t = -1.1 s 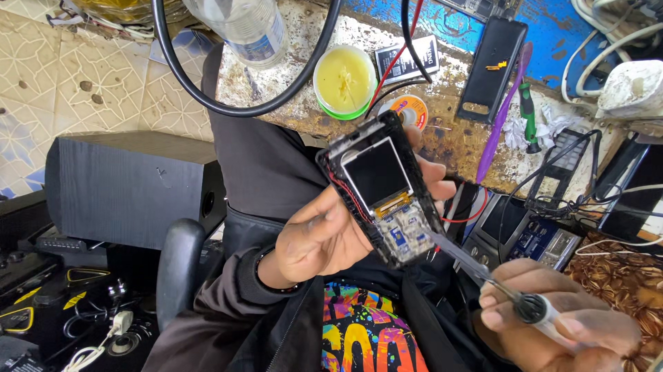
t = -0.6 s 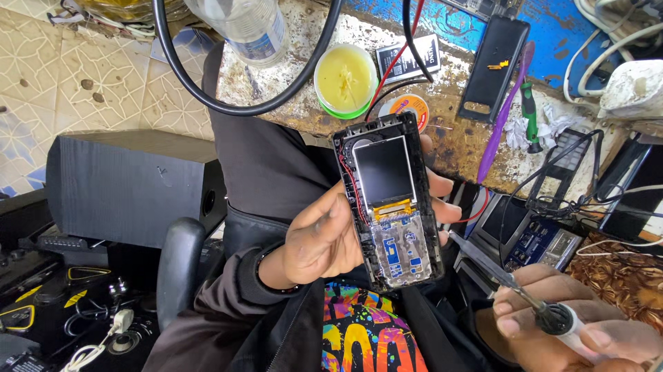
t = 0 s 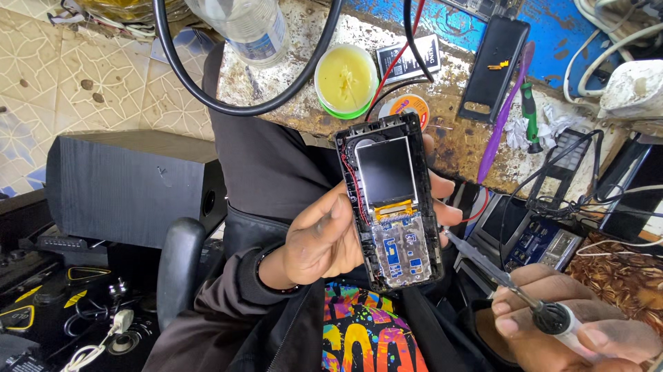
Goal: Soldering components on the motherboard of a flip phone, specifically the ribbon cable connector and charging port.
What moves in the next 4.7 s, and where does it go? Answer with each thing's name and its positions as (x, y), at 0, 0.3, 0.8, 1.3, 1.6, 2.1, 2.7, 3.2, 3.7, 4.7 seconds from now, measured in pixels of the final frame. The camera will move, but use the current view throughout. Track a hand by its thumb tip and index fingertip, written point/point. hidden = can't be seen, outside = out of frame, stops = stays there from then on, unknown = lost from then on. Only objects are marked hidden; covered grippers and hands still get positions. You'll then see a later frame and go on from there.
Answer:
white-handled soldering iron: (550, 316) (547, 314) (517, 296) (512, 292) (514, 294) stops
left hand: (346, 207)/(420, 155) (346, 211)/(416, 152) (348, 229)/(417, 163) (350, 235)/(410, 178) (350, 237)/(402, 189) (352, 235)/(419, 172) (352, 237)/(419, 175) (351, 238)/(412, 184) stops
right hand: (624, 367)/(578, 330) (622, 369)/(576, 332) (600, 349)/(553, 308) (590, 340)/(553, 304) (589, 341)/(555, 304) (587, 339)/(555, 305) (597, 348)/(554, 310) (596, 346)/(554, 307) (595, 344)/(554, 308) (599, 353)/(551, 309)

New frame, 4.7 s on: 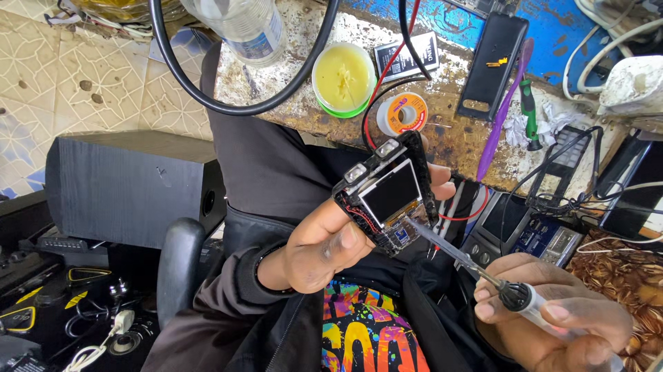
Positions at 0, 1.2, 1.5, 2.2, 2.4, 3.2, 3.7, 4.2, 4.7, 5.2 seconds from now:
white-handled soldering iron: (513, 296) (515, 297) (517, 298) (520, 300) (511, 301) (502, 300) (503, 301) (503, 302) (504, 302) (533, 319)
left hand: (351, 240)/(411, 183) (354, 239)/(408, 188) (353, 242)/(413, 182) (353, 236)/(407, 180) (353, 238)/(405, 181) (355, 238)/(405, 185) (355, 239)/(403, 189) (354, 239)/(393, 193) (358, 237)/(417, 181) (346, 225)/(417, 154)
right hand: (601, 351)/(552, 307) (597, 348)/(554, 310) (603, 349)/(555, 309) (599, 351)/(555, 311) (598, 351)/(548, 314) (593, 350)/(541, 313) (588, 352)/(540, 313) (590, 352)/(540, 314) (593, 354)/(541, 316) (561, 347)/(548, 332)

